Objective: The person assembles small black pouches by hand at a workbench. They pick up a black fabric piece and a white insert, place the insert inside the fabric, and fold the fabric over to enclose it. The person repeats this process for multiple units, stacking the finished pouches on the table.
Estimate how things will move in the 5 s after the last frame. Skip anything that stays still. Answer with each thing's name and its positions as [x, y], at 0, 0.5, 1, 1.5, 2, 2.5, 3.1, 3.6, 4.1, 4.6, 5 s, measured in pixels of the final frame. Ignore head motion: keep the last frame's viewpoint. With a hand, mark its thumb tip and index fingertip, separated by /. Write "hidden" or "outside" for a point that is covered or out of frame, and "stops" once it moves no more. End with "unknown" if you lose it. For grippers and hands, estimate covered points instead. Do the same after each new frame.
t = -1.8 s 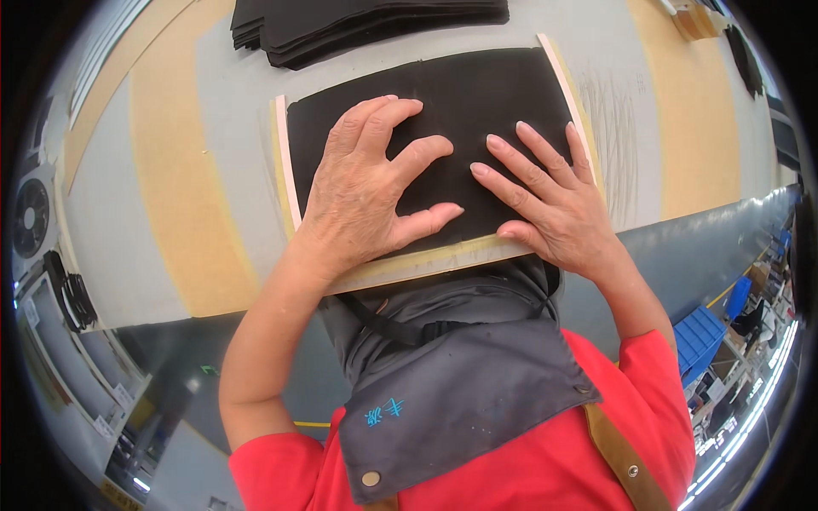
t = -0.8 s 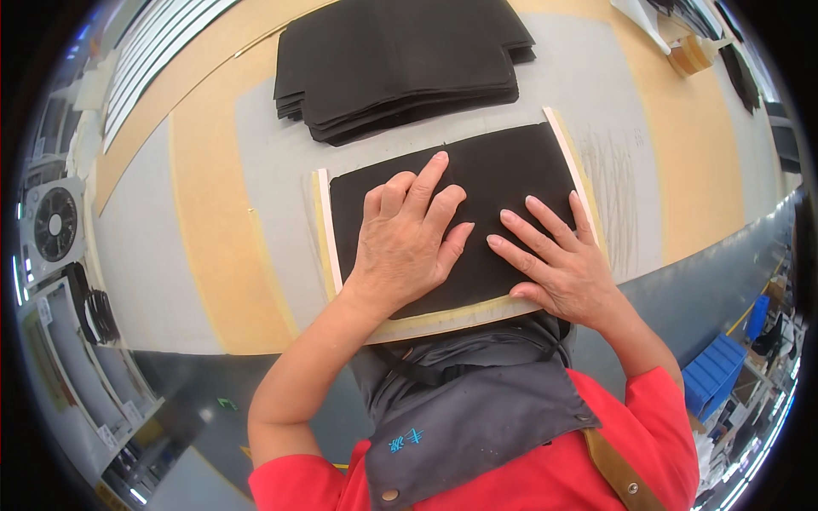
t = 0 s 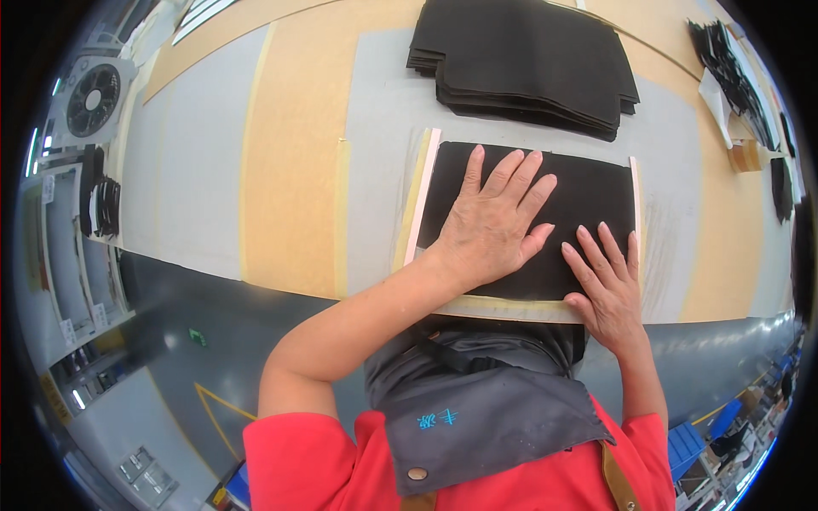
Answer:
left hand: [542, 230]/[550, 179] [528, 222]/[547, 177] [521, 215]/[541, 172] [532, 220]/[509, 152] [525, 236]/[506, 174] [503, 276]/[473, 205] [517, 296]/[539, 263] [512, 300]/[540, 266] [496, 334]/[529, 294] [515, 328]/[532, 282] [513, 333]/[532, 287]
right hand: [562, 298]/[565, 247] [557, 293]/[559, 243] [544, 259]/[563, 192] [531, 224]/[541, 159] [538, 215]/[545, 154] [537, 225]/[547, 159] [535, 228]/[531, 181] [531, 223]/[540, 170] [540, 201]/[534, 161] [549, 272]/[523, 251] [562, 206]/[531, 179]

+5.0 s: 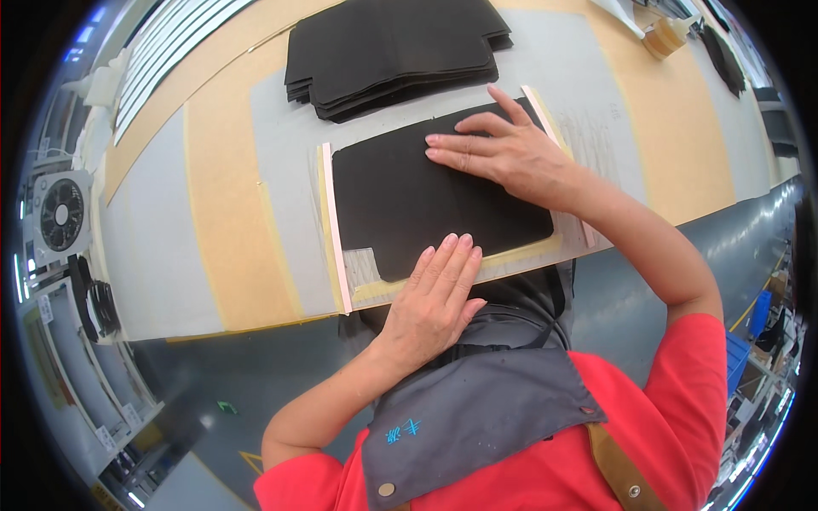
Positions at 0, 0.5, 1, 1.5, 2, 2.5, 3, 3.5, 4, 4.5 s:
black fabric panel with white backing: [445, 189] [448, 186] [448, 189] [446, 184] [451, 180] [451, 178] [450, 175] [448, 184] [446, 214] [443, 220]
left hand: [478, 302]/[476, 251] [472, 280]/[473, 226] [418, 185]/[391, 139] [417, 154]/[426, 119] [420, 158]/[427, 121] [429, 154]/[427, 119] [432, 152]/[441, 119] [350, 166]/[290, 130] [335, 251]/[349, 248] [343, 270]/[363, 252]
right hand: [478, 164]/[435, 151] [492, 131]/[451, 107] [459, 176]/[439, 141] [455, 188]/[434, 157] [493, 313]/[470, 280] [513, 98]/[513, 91] [507, 94]/[512, 86] [530, 147]/[529, 128] [568, 224]/[549, 222] [562, 228]/[530, 217]

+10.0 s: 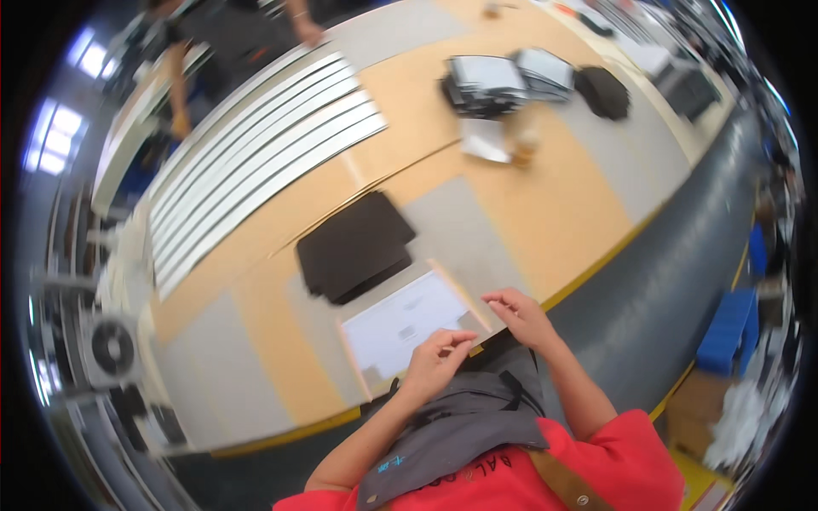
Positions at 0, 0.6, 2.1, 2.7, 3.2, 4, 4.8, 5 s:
stack of black panels with white inserts: [483, 84] [483, 84] [484, 91] [484, 94] [499, 65] [633, 163] [675, 99] [653, 116]
left hand: [472, 344]/[474, 332] [479, 310]/[462, 260] [452, 86]/[440, 106] [445, 94]/[438, 115] [427, 65]/[416, 83] [616, 145]/[573, 137] [645, 126]/[644, 125] [624, 136]/[631, 134]
right hand: [496, 303]/[489, 298] [607, 218]/[600, 214] [505, 94]/[496, 111] [502, 93]/[497, 102] [534, 62]/[511, 61] [642, 181]/[617, 182] [682, 163]/[682, 117] [664, 172]/[669, 110]

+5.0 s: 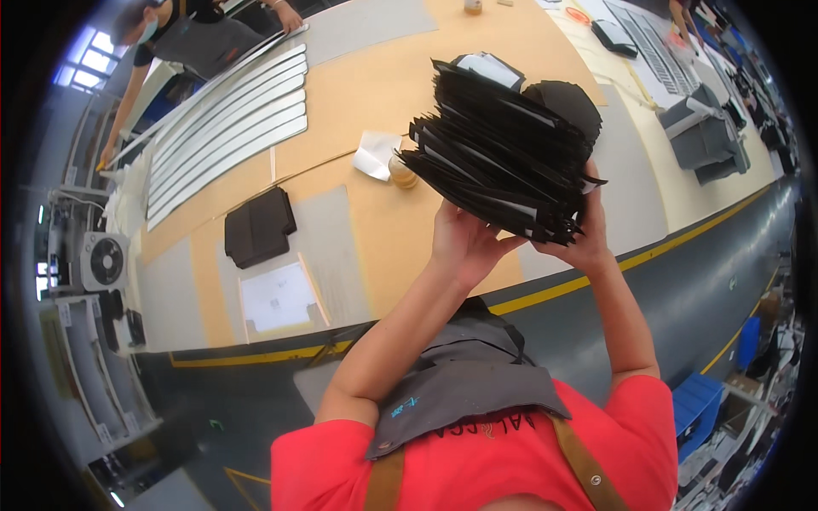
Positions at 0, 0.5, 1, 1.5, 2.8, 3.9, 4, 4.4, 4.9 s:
stack of black panels with white inserts: [501, 156] [528, 164] [515, 189] [406, 262] hidden outside outside [229, 491] [203, 472]
left hand: [462, 178]/[499, 174] [472, 187]/[493, 189] [462, 199]/[499, 193] unknown
right hand: [523, 238]/[575, 145] [540, 229]/[574, 171] [522, 272]/[568, 207] [440, 379]/[423, 295] unknown

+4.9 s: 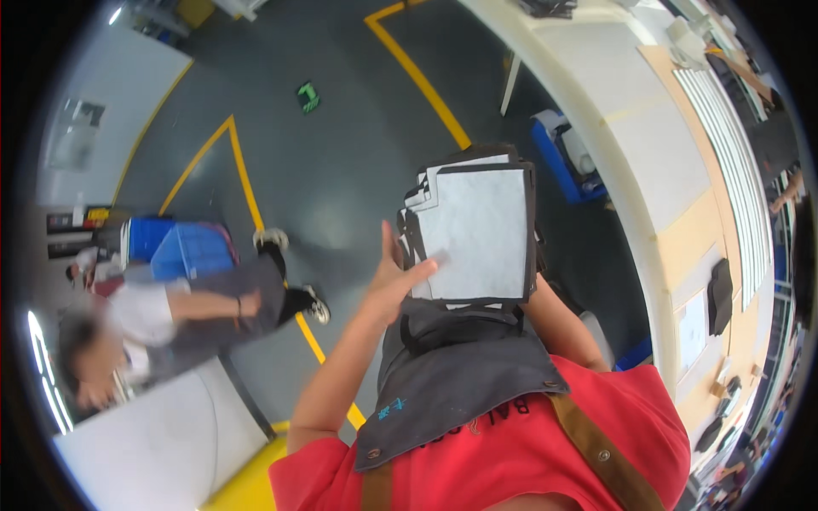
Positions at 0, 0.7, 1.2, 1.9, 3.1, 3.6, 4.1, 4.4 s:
stack of black panels with white inserts: [470, 230] [409, 80] outside outside outside stops
left hand: [436, 262]/[390, 229] [363, 108]/[386, 116] [385, 2]/[395, 19] outside outside [369, 28]/[364, 32] [448, 26]/[448, 30] [466, 59]/[468, 63]
right hand: [506, 207]/[472, 212] [470, 76]/[444, 73] outside/[439, 9] outside outside unknown

